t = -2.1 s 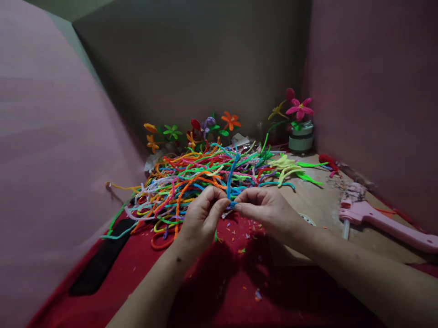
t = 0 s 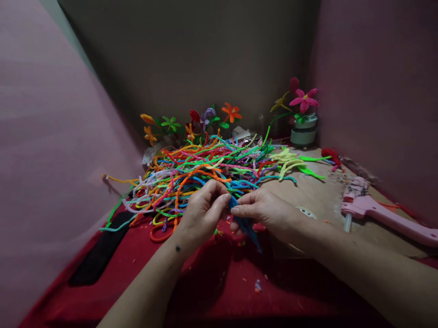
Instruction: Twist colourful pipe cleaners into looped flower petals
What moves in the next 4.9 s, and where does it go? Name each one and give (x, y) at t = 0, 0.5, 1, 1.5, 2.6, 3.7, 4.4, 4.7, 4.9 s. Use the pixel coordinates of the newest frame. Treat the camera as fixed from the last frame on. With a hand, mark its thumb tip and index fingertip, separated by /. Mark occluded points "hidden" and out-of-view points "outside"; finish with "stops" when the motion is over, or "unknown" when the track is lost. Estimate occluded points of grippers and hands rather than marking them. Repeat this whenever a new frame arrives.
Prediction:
blue pipe cleaner petal: (242, 220) (244, 223) (241, 222) (247, 189) (240, 190) (241, 187) (238, 191) (239, 191) (242, 189)
left hand: (231, 196)/(227, 201) (235, 196)/(231, 207) (237, 194)/(230, 206) (243, 212)/(251, 207) (237, 205)/(238, 211) (236, 197)/(232, 193) (240, 200)/(231, 210) (244, 202)/(240, 202) (245, 205)/(240, 203)
right hand: (231, 212)/(232, 223) (230, 214)/(232, 223) (230, 208)/(230, 218) (243, 188)/(248, 191) (244, 199)/(249, 204) (243, 193)/(246, 198) (236, 200)/(242, 204) (235, 196)/(238, 203) (239, 193)/(243, 198)

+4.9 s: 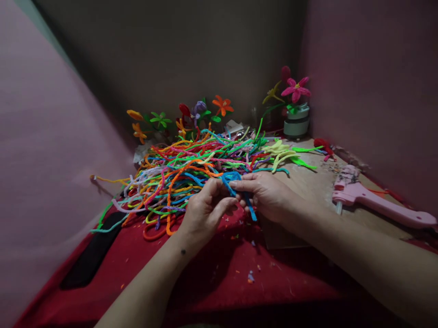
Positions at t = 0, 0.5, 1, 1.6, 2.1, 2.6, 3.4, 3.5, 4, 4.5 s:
blue pipe cleaner petal: (232, 182) (231, 182) (235, 183) (235, 184) (235, 190) (226, 178) stops
left hand: (235, 199)/(231, 196) (233, 200)/(229, 189) (241, 212)/(239, 198) (232, 191)/(231, 195) (233, 195)/(233, 202) (222, 186)/(220, 189) (231, 192)/(227, 193) (230, 192)/(227, 194) (232, 194)/(229, 193) (228, 190)/(227, 188)
right hand: (229, 187)/(234, 191) (229, 187)/(230, 188) (233, 184)/(236, 187) (230, 184)/(232, 190) (232, 180)/(235, 189) (224, 206)/(226, 207) (231, 184)/(230, 189) (231, 185)/(229, 189) (231, 190)/(230, 196) (229, 182)/(234, 197)

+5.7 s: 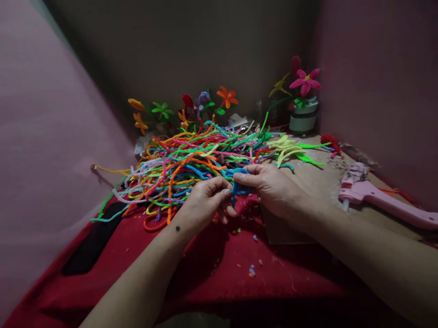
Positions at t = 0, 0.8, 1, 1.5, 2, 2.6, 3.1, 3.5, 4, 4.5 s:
blue pipe cleaner petal: (237, 182) (240, 183) (242, 186) (240, 183) (239, 182) (239, 183) (238, 182) (234, 178) (230, 183) (228, 190)
left hand: (236, 192)/(233, 194) (241, 192)/(237, 195) (243, 196)/(237, 202) (242, 194)/(245, 194) (242, 194)/(242, 202) (242, 194)/(236, 206) (241, 195)/(230, 205) (238, 189)/(233, 201) (229, 184)/(229, 181) (225, 183)/(226, 187)
right hand: (232, 175)/(238, 182) (234, 175)/(240, 183) (236, 172)/(239, 180) (240, 171)/(247, 177) (238, 168)/(250, 177) (239, 167)/(246, 179) (239, 166)/(247, 177) (235, 172)/(241, 183) (224, 192)/(237, 204) (226, 199)/(235, 206)

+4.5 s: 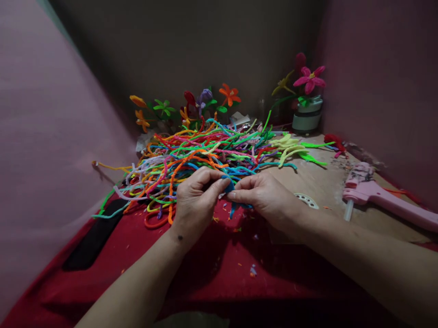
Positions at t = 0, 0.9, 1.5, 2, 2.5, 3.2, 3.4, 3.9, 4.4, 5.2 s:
blue pipe cleaner petal: (230, 188) (231, 178) (231, 176) (232, 177) (228, 183) (225, 181) (224, 181) (228, 181) (229, 185) (227, 195)
left hand: (227, 181)/(228, 185) (234, 187)/(228, 192) (234, 187)/(233, 190) (236, 188)/(234, 186) (232, 192)/(229, 195) (230, 190)/(226, 195) (229, 189)/(225, 196) (235, 186)/(231, 191) (233, 183)/(231, 181) (233, 181)/(227, 187)
right hand: (228, 197)/(237, 205) (234, 190)/(239, 187) (237, 184)/(239, 191) (240, 187)/(241, 196) (239, 192)/(241, 201) (238, 191)/(238, 197) (238, 190)/(234, 197) (238, 195)/(242, 207) (233, 199)/(238, 208) (227, 203)/(240, 210)

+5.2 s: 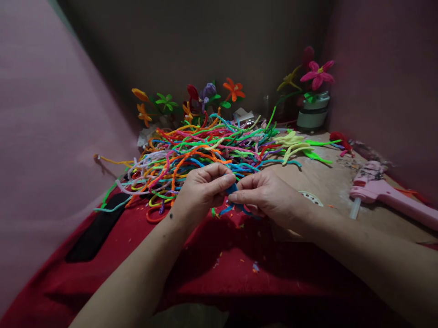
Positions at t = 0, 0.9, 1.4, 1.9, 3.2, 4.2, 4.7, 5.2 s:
blue pipe cleaner petal: (231, 190) (231, 187) (230, 188) (229, 185) (248, 159) (270, 138) (247, 161) (246, 164)
left hand: (237, 176)/(231, 183) (230, 171)/(227, 183) (233, 177)/(231, 181) (237, 181)/(235, 183) (237, 170)/(235, 171) (256, 188)/(251, 195) (252, 181)/(243, 178) (249, 181)/(244, 179)
right hand: (231, 198)/(244, 206) (230, 198)/(246, 205) (227, 198)/(241, 206) (225, 196)/(241, 203) (243, 165)/(249, 170) (261, 144)/(275, 154) (244, 167)/(249, 173) (244, 172)/(252, 177)

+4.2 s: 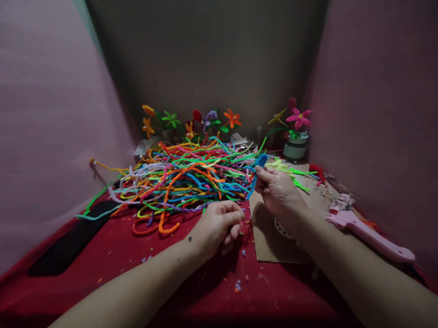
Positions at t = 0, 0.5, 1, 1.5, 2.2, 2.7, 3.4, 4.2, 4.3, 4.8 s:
blue pipe cleaner petal: (259, 166) (238, 183) (238, 185) (236, 191) (237, 190) (239, 189) (233, 198) (236, 191) (236, 191) (244, 184)
left hand: (244, 207)/(240, 214) (242, 201)/(234, 197) (239, 200)/(235, 198) (232, 204)/(233, 208) (235, 199)/(232, 207) (235, 205)/(231, 213) (231, 204)/(239, 215) (227, 190)/(240, 204) (232, 198)/(239, 209) (229, 206)/(230, 204)
right hand: (251, 170)/(263, 179) (236, 188)/(239, 193) (235, 192)/(242, 197) (232, 200)/(241, 206) (233, 193)/(235, 196) (232, 194)/(232, 197) (233, 195)/(231, 197) (233, 188)/(234, 193) (233, 190)/(233, 193) (235, 188)/(240, 195)

